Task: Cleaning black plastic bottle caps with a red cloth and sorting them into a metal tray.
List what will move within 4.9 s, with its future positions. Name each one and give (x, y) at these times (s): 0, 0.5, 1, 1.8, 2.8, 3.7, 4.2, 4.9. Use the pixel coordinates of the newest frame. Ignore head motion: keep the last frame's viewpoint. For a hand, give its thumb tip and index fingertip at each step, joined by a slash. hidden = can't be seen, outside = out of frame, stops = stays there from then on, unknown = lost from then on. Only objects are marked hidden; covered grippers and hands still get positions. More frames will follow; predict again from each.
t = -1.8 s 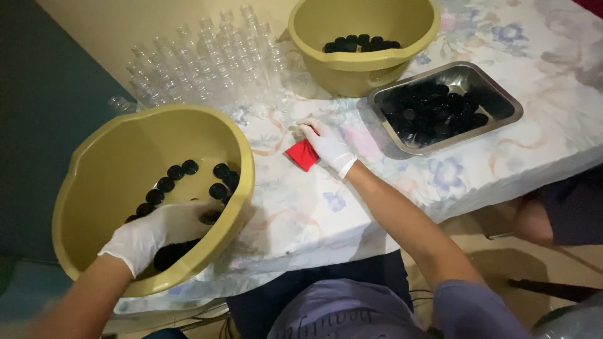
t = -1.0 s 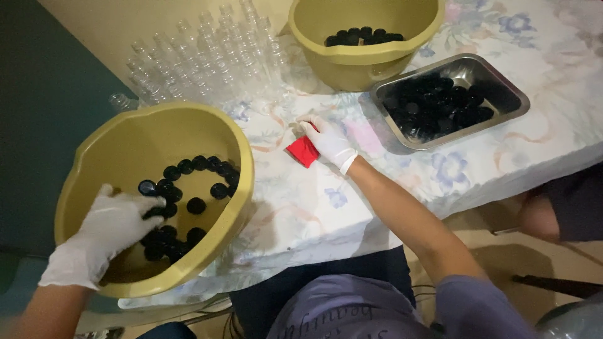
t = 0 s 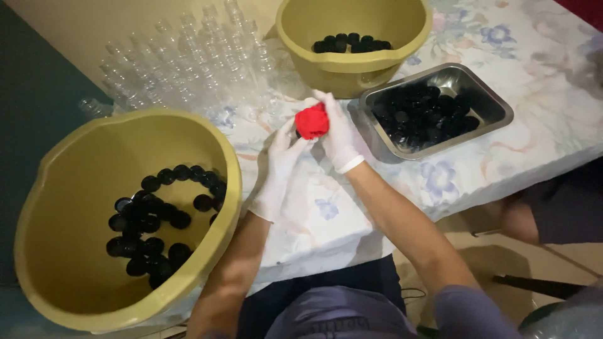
red cloth: (312, 121) (285, 132) (305, 118) (301, 126) (295, 132) (303, 128) (308, 132) (305, 124)
black plastic bottle cap: (299, 133) (283, 141) (284, 131) (301, 134) (289, 138) (293, 144) (302, 134) (300, 141)
left hand: (311, 131)/(297, 113) (278, 133)/(279, 132) (270, 126)/(288, 127) (311, 138)/(298, 125) (300, 139)/(282, 118) (308, 139)/(304, 138) (310, 140)/(307, 137) (309, 146)/(303, 140)
right hand: (329, 93)/(319, 90) (287, 127)/(286, 121) (315, 111)/(310, 99) (303, 120)/(297, 118) (290, 128)/(291, 121) (298, 118)/(301, 112) (300, 118)/(299, 120) (299, 120)/(303, 111)

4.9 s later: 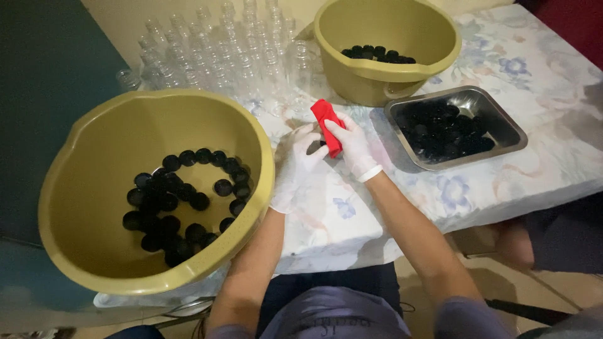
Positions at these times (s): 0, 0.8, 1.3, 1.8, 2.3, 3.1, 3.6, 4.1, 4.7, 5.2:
left hand: (330, 148)/(325, 141) (320, 139)/(319, 137) (320, 141)/(321, 136) (320, 136)/(321, 131) (322, 140)/(320, 135) (320, 136)/(321, 132) (321, 137)/(322, 132) (323, 140)/(323, 134) (314, 134)/(318, 134) (319, 136)/(320, 133)

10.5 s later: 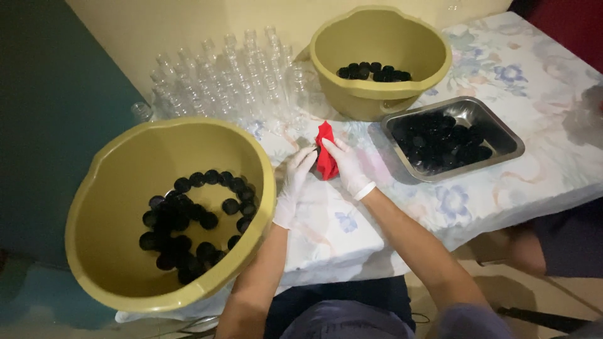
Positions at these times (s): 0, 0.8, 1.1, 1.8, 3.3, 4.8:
right hand: (315, 138)/(318, 136) (308, 134)/(311, 136) stops

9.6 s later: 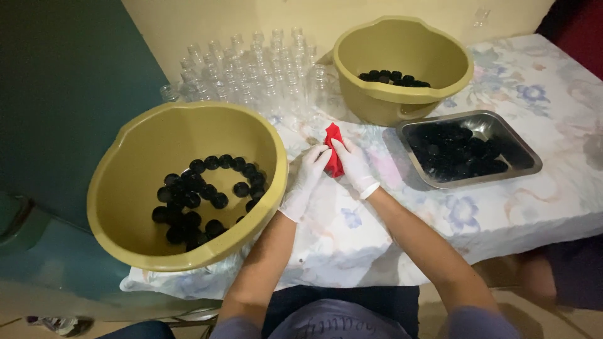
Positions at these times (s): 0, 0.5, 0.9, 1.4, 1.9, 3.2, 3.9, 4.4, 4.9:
red cloth: (333, 152) (327, 159) (330, 162) (332, 162) (332, 163) (335, 164) (330, 166) (326, 172) (324, 177)
left hand: (331, 150)/(331, 148) (311, 141)/(318, 139) (324, 147)/(322, 138) (329, 146)/(328, 138) (322, 146)/(327, 142) (334, 147)/(329, 135) (329, 143)/(327, 138) (326, 143)/(325, 143) (320, 139)/(324, 145)
right hand: (325, 140)/(323, 140) (310, 151)/(316, 140) (322, 151)/(327, 141) (332, 152)/(329, 134) (330, 151)/(329, 141) (334, 148)/(338, 141) (335, 156)/(333, 151) (321, 161)/(328, 158) (319, 160)/(327, 154)

